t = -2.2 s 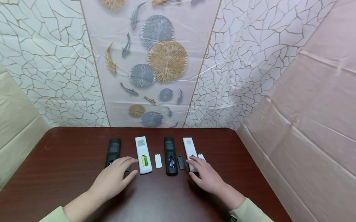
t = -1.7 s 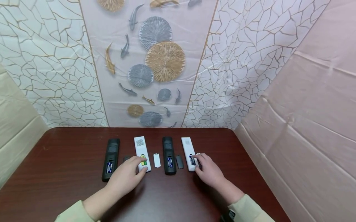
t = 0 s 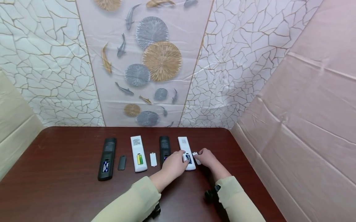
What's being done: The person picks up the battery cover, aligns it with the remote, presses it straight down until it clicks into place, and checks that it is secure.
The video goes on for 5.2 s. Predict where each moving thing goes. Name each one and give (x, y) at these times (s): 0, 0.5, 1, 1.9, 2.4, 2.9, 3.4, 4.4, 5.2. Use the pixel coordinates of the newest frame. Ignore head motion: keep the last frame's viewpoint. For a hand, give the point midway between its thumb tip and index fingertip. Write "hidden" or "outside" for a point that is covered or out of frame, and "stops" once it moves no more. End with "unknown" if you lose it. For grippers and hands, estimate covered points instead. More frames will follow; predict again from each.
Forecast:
white remote with blue batteries: (186, 152) (186, 152) (186, 152) (188, 152) (189, 152) (189, 152) (185, 148) (170, 148) (161, 150)
white battery cover: (196, 158) (197, 158) (198, 158) (198, 157) (198, 158) (198, 158) (197, 157) (195, 156) (179, 155)
left hand: (190, 156) (193, 154) (192, 152) (194, 149) (190, 146) (190, 147) (186, 142) (170, 141) (160, 141)
right hand: (200, 155) (203, 157) (203, 157) (203, 156) (203, 156) (203, 156) (203, 155) (200, 149) (183, 149)

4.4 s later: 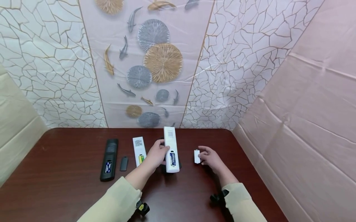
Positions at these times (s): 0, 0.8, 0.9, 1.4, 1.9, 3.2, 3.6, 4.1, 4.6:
white remote with blue batteries: (171, 149) (163, 151) (162, 150) (163, 152) (163, 153) (164, 154) stops
white battery cover: (197, 157) (181, 155) (178, 156) (170, 158) (166, 161) (166, 164) stops
left hand: (171, 142) (162, 142) (162, 142) (162, 144) (162, 144) (164, 146) stops
right hand: (202, 150) (185, 150) (183, 150) (174, 153) (171, 154) (171, 156) (172, 151) (173, 149) (173, 148)

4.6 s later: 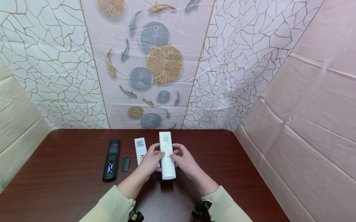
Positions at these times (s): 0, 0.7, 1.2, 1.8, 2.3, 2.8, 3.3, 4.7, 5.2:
white remote with blue batteries: (167, 155) (168, 154) (174, 155) (185, 156) (192, 157) (192, 155) (192, 154) stops
white battery cover: (169, 166) (170, 165) (175, 165) (187, 165) (194, 166) (194, 164) (195, 161) (193, 162) hidden
left hand: (166, 147) (167, 147) (173, 148) (185, 149) (193, 152) (193, 150) (193, 149) (191, 150) (180, 150)
right hand: (175, 149) (175, 148) (182, 150) (202, 157) (207, 161) (207, 162) (207, 163) (201, 161) (190, 157)

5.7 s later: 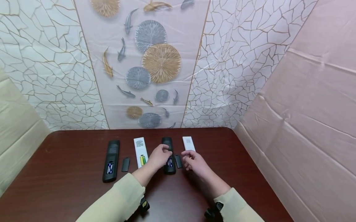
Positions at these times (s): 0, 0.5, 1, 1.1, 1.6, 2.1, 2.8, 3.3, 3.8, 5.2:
black remote: (169, 156) (170, 156) (170, 156) (170, 155) (170, 155) (170, 155) (170, 155) (170, 155) (169, 152) (167, 147)
black battery cover: (179, 162) (179, 162) (177, 157) (176, 158) (176, 157) (176, 158) (178, 160) (178, 162) (178, 159) (172, 155)
left hand: (174, 148) (173, 143) (173, 144) (173, 144) (173, 145) (173, 144) (170, 142) (169, 143) (169, 139) (167, 135)
right hand: (186, 155) (180, 154) (179, 156) (180, 157) (179, 158) (180, 158) (181, 157) (182, 158) (183, 153) (177, 149)

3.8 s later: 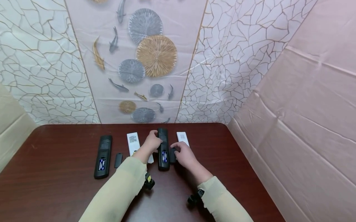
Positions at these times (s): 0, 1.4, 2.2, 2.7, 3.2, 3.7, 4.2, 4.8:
black battery cover: (172, 155) (166, 151) (165, 152) stops
right hand: (177, 149) (171, 145) (169, 145) (167, 146) (170, 142) (171, 139) stops

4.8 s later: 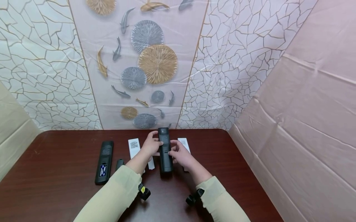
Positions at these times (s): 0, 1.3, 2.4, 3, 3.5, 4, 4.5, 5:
left hand: (164, 136) (168, 137) (170, 143) (171, 144) (168, 144) (158, 142) (150, 144) (144, 141)
right hand: (173, 145) (176, 146) (181, 148) (181, 148) (180, 149) (172, 150) (164, 150) (155, 154)

